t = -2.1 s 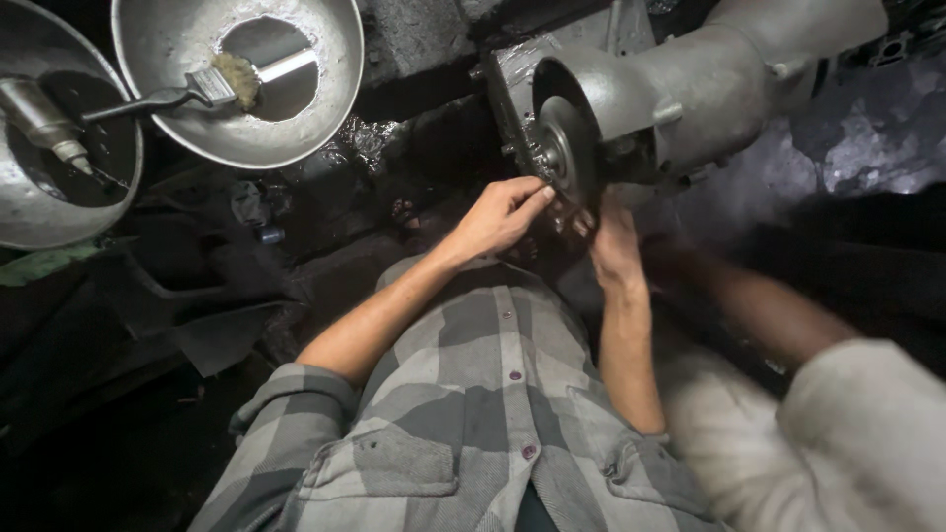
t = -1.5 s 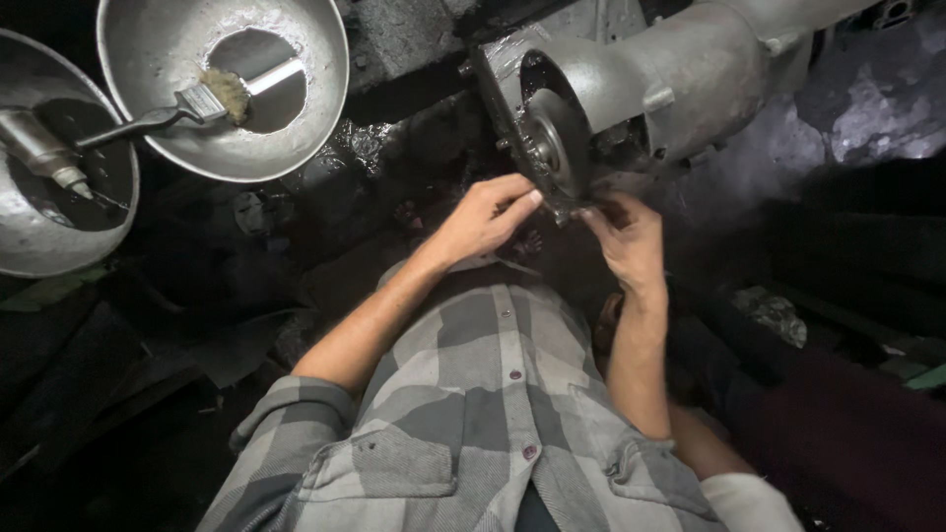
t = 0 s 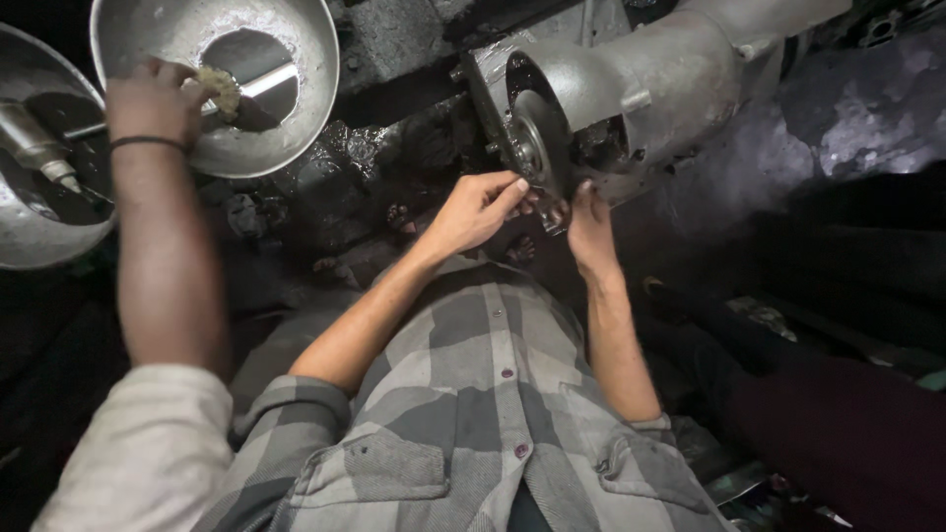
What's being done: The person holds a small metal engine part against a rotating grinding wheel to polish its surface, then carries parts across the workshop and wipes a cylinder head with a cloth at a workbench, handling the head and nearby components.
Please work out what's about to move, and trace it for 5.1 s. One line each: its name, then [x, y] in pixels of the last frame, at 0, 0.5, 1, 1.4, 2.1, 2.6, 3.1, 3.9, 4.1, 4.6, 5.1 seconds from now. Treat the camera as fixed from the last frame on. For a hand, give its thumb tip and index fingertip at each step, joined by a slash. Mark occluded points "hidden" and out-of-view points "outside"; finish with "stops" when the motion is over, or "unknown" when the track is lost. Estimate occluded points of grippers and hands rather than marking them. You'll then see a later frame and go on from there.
small steel engine valve: [547, 198] [555, 209] [545, 204] [547, 192] [545, 188] [542, 184] [542, 185] [507, 197] [330, 115] hidden hidden
left hand: [524, 183]/[531, 193] [528, 201]/[531, 210] [524, 195]/[536, 200] [533, 187]/[539, 193] [529, 185]/[531, 188] [531, 184]/[534, 182] [532, 183]/[531, 185] [491, 193]/[494, 183] [336, 116]/[339, 109] outside/[9, 64] outside
right hand: [584, 173]/[553, 197] [592, 191]/[570, 200] [555, 213]/[568, 198] [550, 196]/[561, 183] [556, 182]/[541, 189] [548, 188]/[542, 190] [552, 187]/[549, 183] [532, 206]/[517, 207] [504, 225]/[498, 220] [498, 233]/[495, 221] [511, 236]/[511, 226]

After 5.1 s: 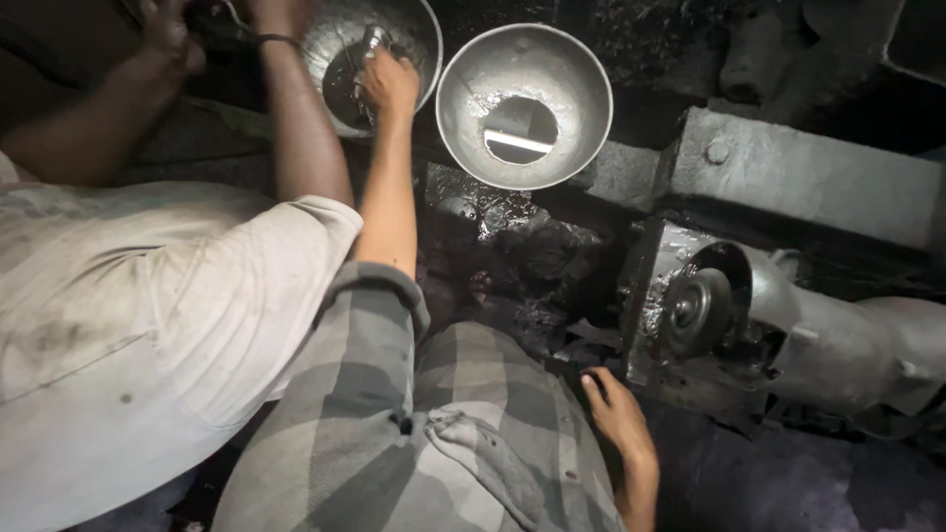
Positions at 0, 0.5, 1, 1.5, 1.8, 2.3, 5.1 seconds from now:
small steel engine valve: hidden hidden hidden [540, 101] [647, 310] [651, 473] hidden
left hand: [409, 27]/[384, 28] [366, 18]/[356, 32] [369, 30]/[370, 48] [555, 79]/[555, 81] [633, 326]/[643, 321] [631, 466]/[639, 462] unknown
right hand: [585, 377]/[587, 369] [596, 398]/[598, 391] [602, 399]/[604, 394] [595, 409]/[601, 400] [625, 457]/[623, 441] [658, 491]/[673, 473] outside

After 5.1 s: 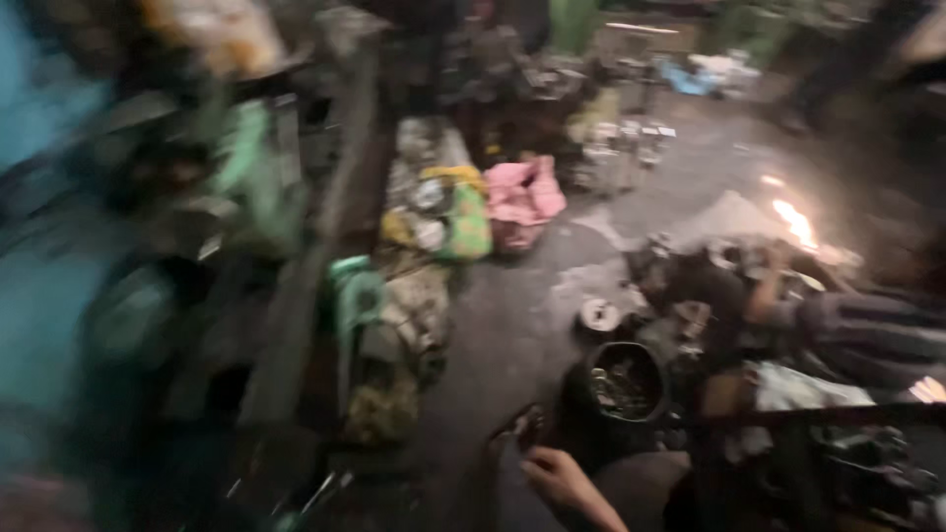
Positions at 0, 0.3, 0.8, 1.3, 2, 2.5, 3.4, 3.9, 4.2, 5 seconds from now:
small steel engine valve: hidden hidden [585, 220] [609, 111] [709, 90] [809, 37] [912, 11] outside outside outside
right hand: [525, 463]/[527, 471] [533, 336]/[535, 340] [608, 201]/[610, 197] [620, 104]/[624, 103] [713, 85]/[718, 86] [810, 40]/[814, 43] [916, 7]/[916, 12] outside outside outside

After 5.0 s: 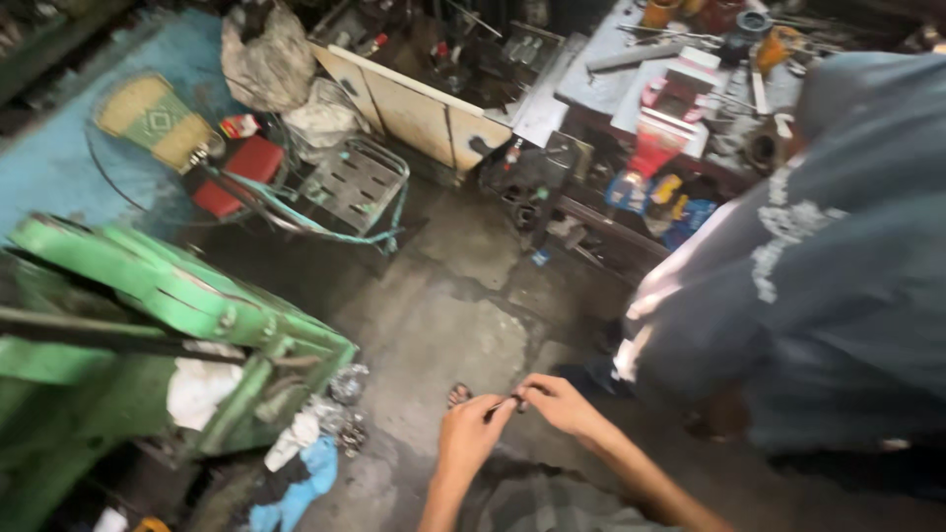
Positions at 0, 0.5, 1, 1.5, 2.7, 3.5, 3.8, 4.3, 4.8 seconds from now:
small steel engine valve: [516, 399] [483, 289] [529, 176] [582, 112] [619, 48] [706, 94] [747, 107] [792, 115] [796, 120]
small steel engine valve: hidden hidden [511, 173] [573, 105] [593, 37] [635, 45] [626, 42] [655, 41] [695, 48]
left hand: [510, 402]/[503, 402] [474, 291]/[473, 287] [516, 176]/[512, 166] [573, 111]/[579, 104] [593, 38]/[599, 47] [630, 50]/[631, 62] [623, 45]/[624, 57] [648, 46]/[648, 56] [688, 53]/[685, 53]
right hand: [522, 391]/[516, 397] [494, 293]/[493, 293] [536, 170]/[541, 167] [591, 113]/[598, 112] [615, 52]/[623, 45] [700, 96]/[715, 90] [738, 111]/[749, 101] [793, 105]/[798, 110] [817, 116]/[815, 129]

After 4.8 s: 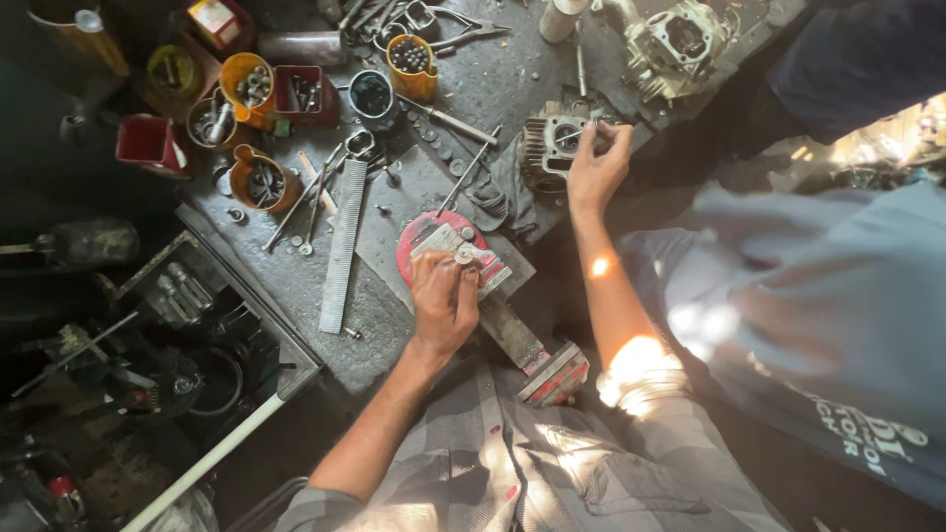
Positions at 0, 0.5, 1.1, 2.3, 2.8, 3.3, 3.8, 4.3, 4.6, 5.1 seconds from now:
small steel engine valve: [464, 256] [465, 254] [464, 254] [466, 248] [511, 261] [611, 105] [585, 120] [572, 135] stops
left hand: [470, 270]/[470, 277] [472, 265]/[467, 262] [472, 264]/[468, 258] [473, 261]/[471, 254] [515, 287]/[512, 283] [474, 335]/[478, 340] [428, 350]/[438, 349] [443, 346]/[449, 343] [440, 343]/[447, 342] [435, 373]/[445, 373]
right hand: [590, 118]/[601, 126] [576, 125]/[586, 132] [574, 152]/[583, 137] [522, 175]/[560, 139] [538, 265]/[533, 239] [623, 100]/[624, 90] [576, 122]/[583, 113] [597, 151]/[575, 138] [612, 141]/[611, 105] [568, 189]/[610, 172]

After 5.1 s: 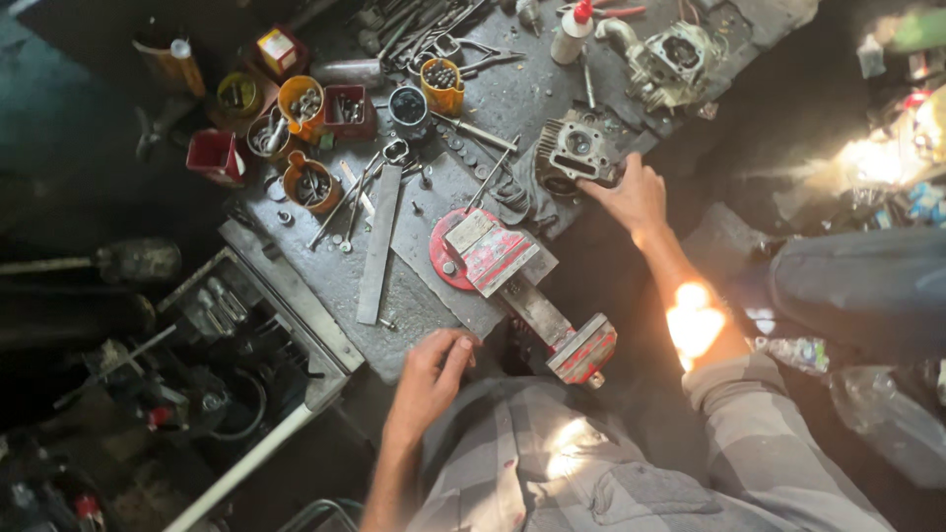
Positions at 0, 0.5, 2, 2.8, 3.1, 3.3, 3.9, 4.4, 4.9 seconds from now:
small steel engine valve: [581, 143] [581, 143] [581, 143] [589, 156] [592, 160] [602, 156] [617, 141] hidden hidden
finned aluminium cylinder head: [579, 152] [579, 152] [589, 140] [582, 157] [600, 151] [609, 146] [630, 127] stops
left hand: [466, 340]/[474, 343] [506, 368]/[512, 367] unknown
right hand: [582, 184]/[619, 168] [622, 212]/[626, 213] [602, 93]/[592, 83] [579, 137]/[548, 125] [604, 142]/[576, 130] [617, 115]/[593, 98] [627, 107]/[599, 97] [637, 137]/[618, 129] [638, 132]/[616, 127]

